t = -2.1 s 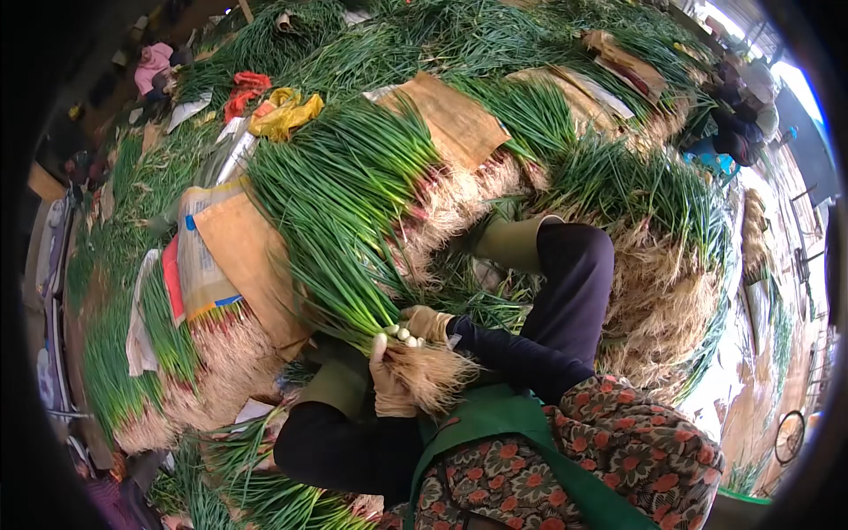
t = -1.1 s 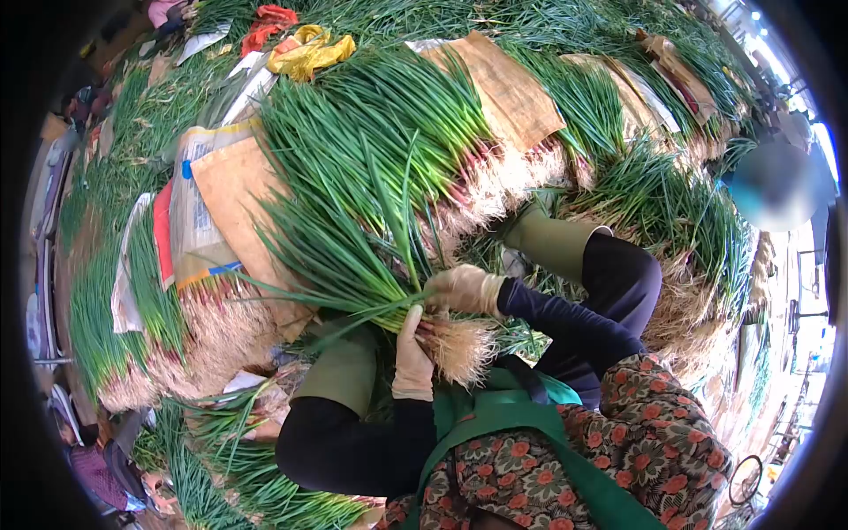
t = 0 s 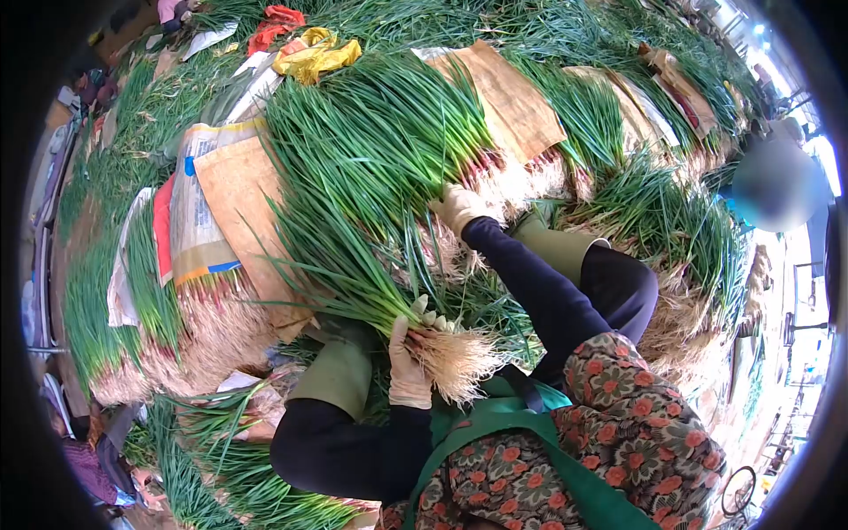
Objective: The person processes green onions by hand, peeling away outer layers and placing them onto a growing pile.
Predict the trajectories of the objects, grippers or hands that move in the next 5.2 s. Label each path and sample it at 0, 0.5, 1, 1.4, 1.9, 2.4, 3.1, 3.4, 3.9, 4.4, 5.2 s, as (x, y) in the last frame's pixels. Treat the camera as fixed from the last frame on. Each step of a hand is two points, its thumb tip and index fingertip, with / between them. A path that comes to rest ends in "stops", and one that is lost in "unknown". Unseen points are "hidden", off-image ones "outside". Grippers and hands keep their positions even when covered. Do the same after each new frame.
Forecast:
large bunch of green onions: (387, 313) (388, 311) (401, 327) (401, 325) (404, 329) (391, 319) (386, 313) (387, 304) (404, 308) (402, 312) (385, 305)
left hand: (401, 318)/(422, 304) (405, 316)/(426, 305) (426, 329)/(437, 331) (419, 332)/(435, 331) (433, 334)/(446, 332) (424, 325)/(430, 316) (412, 318)/(424, 308) (412, 314)/(423, 299) (429, 318)/(446, 319) (418, 329)/(437, 320) (390, 327)/(414, 312)
right hand: (436, 199)/(445, 194) (466, 225)/(456, 226) (455, 274)/(450, 274) (464, 281)/(464, 271) (519, 239)/(509, 250) (657, 237)/(651, 224) (449, 323)/(443, 317) (447, 213)/(438, 200) (451, 312)/(445, 298) (440, 289)/(433, 304) (463, 333)/(464, 330)

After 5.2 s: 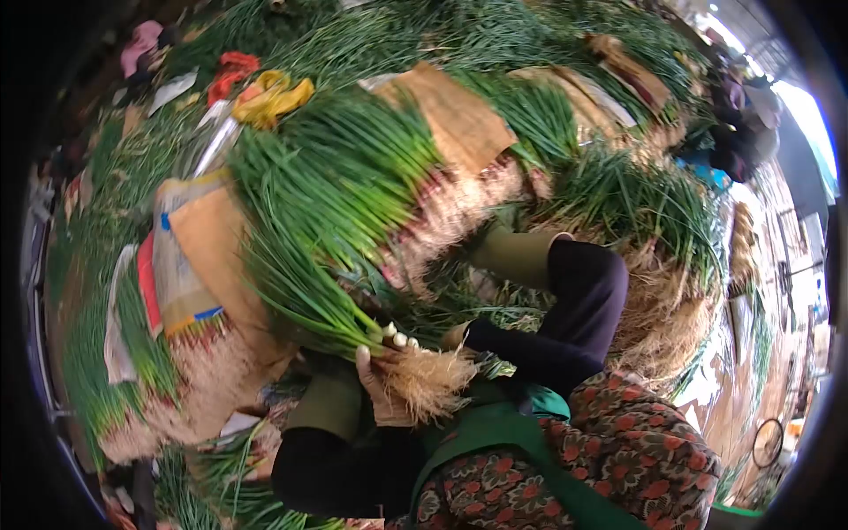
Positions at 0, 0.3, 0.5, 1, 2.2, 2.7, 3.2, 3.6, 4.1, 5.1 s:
large bunch of green onions: (352, 327) (352, 329) (353, 328) (362, 334) (360, 339) (367, 337) (372, 332) (334, 339) (353, 329) (349, 328)
left hand: (361, 348)/(381, 331) (366, 338)/(378, 317) (368, 335)/(385, 318) (374, 338)/(390, 324) (370, 344)/(388, 327) (383, 340)/(397, 334) (390, 337)/(400, 339) (344, 352)/(354, 334) (368, 334)/(382, 321) (359, 339)/(378, 316)
right hand: (441, 346)/(442, 343) (414, 240)/(416, 231) (400, 251)/(407, 240) (428, 326)/(420, 324) (414, 300)/(419, 295) (423, 301)/(416, 302) (398, 319)/(398, 314) (418, 303)/(411, 295) (403, 319)/(392, 305) (396, 231)/(408, 213)

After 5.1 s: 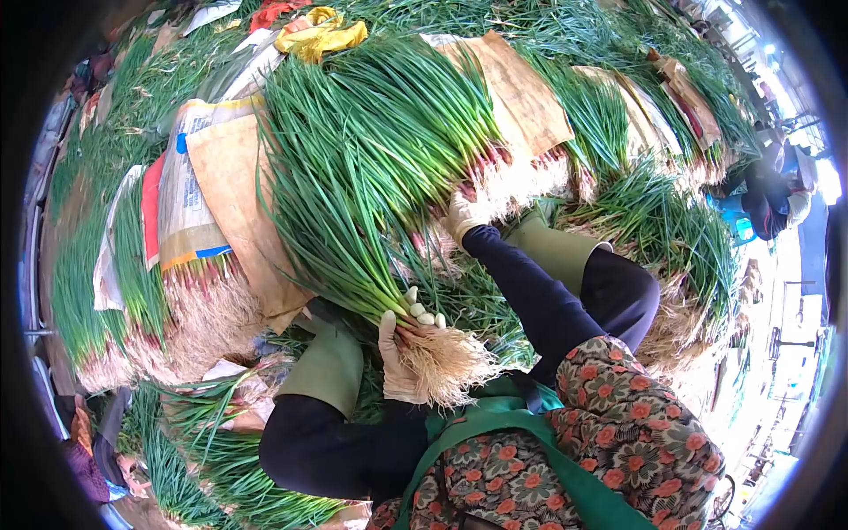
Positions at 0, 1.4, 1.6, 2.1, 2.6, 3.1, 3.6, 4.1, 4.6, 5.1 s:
large bunch of green onions: (379, 299) (362, 306) (373, 301) (385, 299) (373, 300) (375, 297) (392, 304) (399, 308) (413, 308) (388, 319)
left hand: (389, 315)/(413, 292) (366, 326)/(383, 301) (381, 315)/(397, 293) (396, 312)/(410, 297) (384, 320)/(407, 301) (383, 314)/(404, 291) (407, 314)/(427, 294) (408, 315)/(432, 302) (431, 324)/(454, 314) (449, 316)/(467, 306)
right hand: (438, 200)/(454, 183) (472, 298)/(478, 293) (444, 243)/(450, 237) (433, 302)/(431, 301) (435, 283)/(435, 278) (441, 226)/(443, 221) (479, 321)/(474, 316) (462, 261)/(467, 252) (443, 302)/(443, 302) (460, 297)/(465, 298)

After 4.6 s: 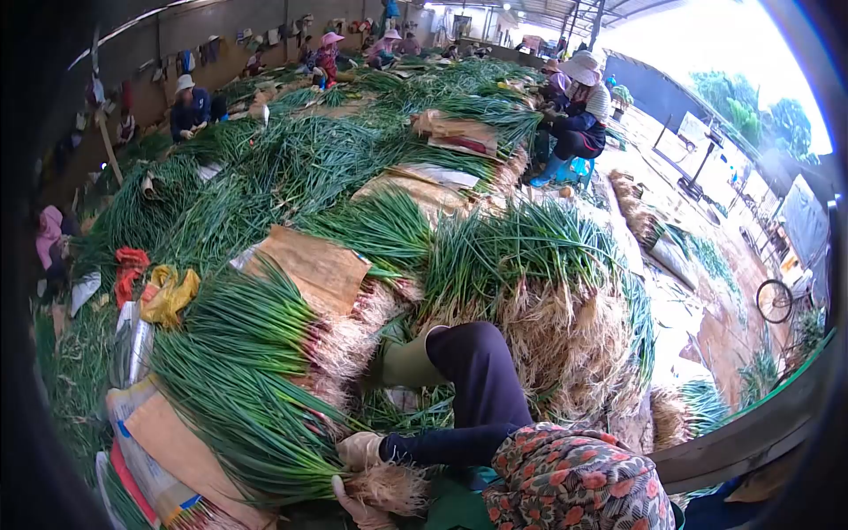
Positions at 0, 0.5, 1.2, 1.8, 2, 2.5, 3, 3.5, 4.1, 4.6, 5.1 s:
large bunch of green onions: (315, 473) (301, 488) (333, 475) (320, 487) (321, 490) (304, 490) (316, 482) (316, 482) (314, 482) (304, 491) (313, 482)
left hand: (333, 477)/(349, 461) (337, 465)/(352, 451) (352, 480)/(365, 464) (342, 497)/(354, 478) (333, 502)/(343, 480) (319, 502)/(329, 478) (326, 490)/(338, 470) (321, 499)/(329, 475) (322, 494)/(331, 475) (314, 504)/(317, 485) (324, 484)/(332, 472)
right hand: (348, 456)/(351, 456) (370, 443)/(377, 440) (350, 458)/(349, 452) (324, 455)/(331, 466) (347, 466)/(349, 471) (314, 413)/(316, 408) (385, 477)/(375, 474) (327, 437)/(329, 440) (326, 458)/(327, 449) (346, 455)/(349, 451) (320, 426)/(324, 417)

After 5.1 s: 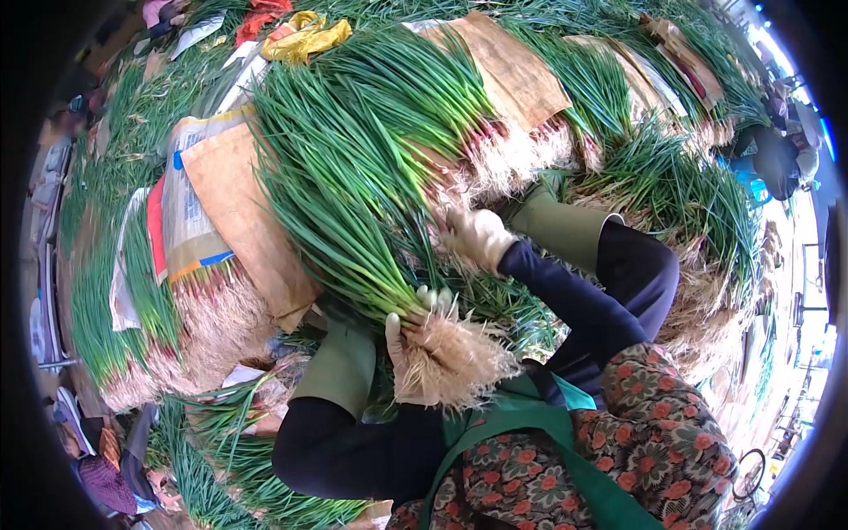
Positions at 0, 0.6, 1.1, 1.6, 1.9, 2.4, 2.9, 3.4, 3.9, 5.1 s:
large bunch of green onions: (392, 297) (403, 317) (417, 323) (416, 330) (405, 335) (392, 333) (390, 327) (370, 328) (255, 322) (281, 524)
left hand: (404, 306)/(422, 296) (408, 317)/(425, 309) (431, 320)/(445, 318) (431, 326)/(450, 320) (417, 332)/(436, 323) (406, 332)/(426, 318) (407, 340)/(425, 339) (373, 371)/(388, 362) (260, 343)/(283, 316) (316, 483)/(315, 481)
right hand: (444, 234)/(454, 226) (420, 281)/(416, 279) (441, 280)/(445, 270) (434, 286)/(438, 268) (432, 273)/(429, 276) (463, 288)/(468, 283) (298, 385)/(293, 374) (286, 427)/(240, 399) (406, 407)/(420, 405) (513, 275)/(510, 267)

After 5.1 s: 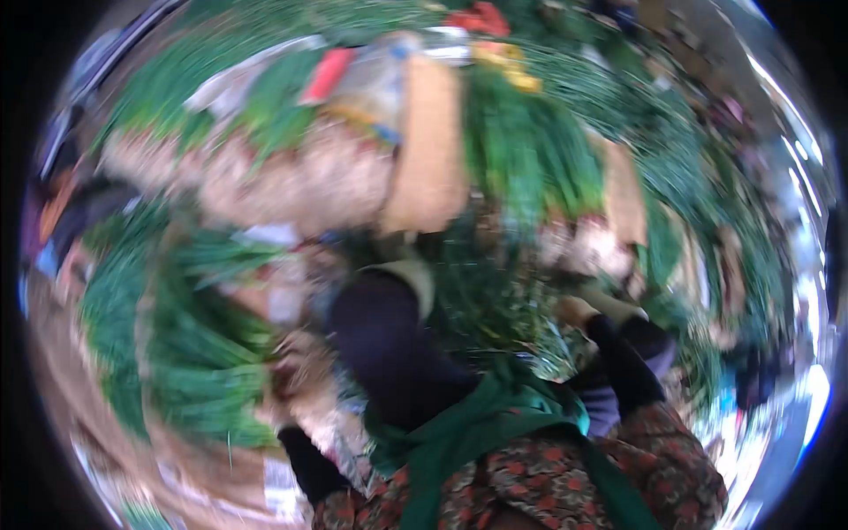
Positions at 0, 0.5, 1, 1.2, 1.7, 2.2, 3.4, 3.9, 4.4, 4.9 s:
large bunch of green onions: (241, 378) (293, 356) stops
small bunch of green onions: hidden hidden (602, 200) (563, 211) (529, 257) (516, 257) (538, 249) (506, 252) (512, 261) (512, 253)
single green onion: hidden hidden hidden hidden hidden hidden hidden (562, 200) (523, 237) hidden
left hand: (267, 380)/(261, 379) (257, 380)/(240, 374) (532, 216)/(529, 197) (529, 253)/(530, 246) (524, 280)/(533, 283) (523, 273)/(527, 278) (534, 260)/(544, 275) (526, 262)/(526, 260) (525, 271)/(533, 277) (518, 257)/(527, 255)
right hand: (557, 317)/(558, 311) (460, 354)/(455, 326) (598, 217)/(604, 209) (566, 233)/(568, 228) (533, 289)/(530, 286) (526, 302)/(525, 295) (515, 293)/(513, 294) (558, 236)/(560, 237) (518, 255)/(515, 256) (565, 225)/(571, 223)

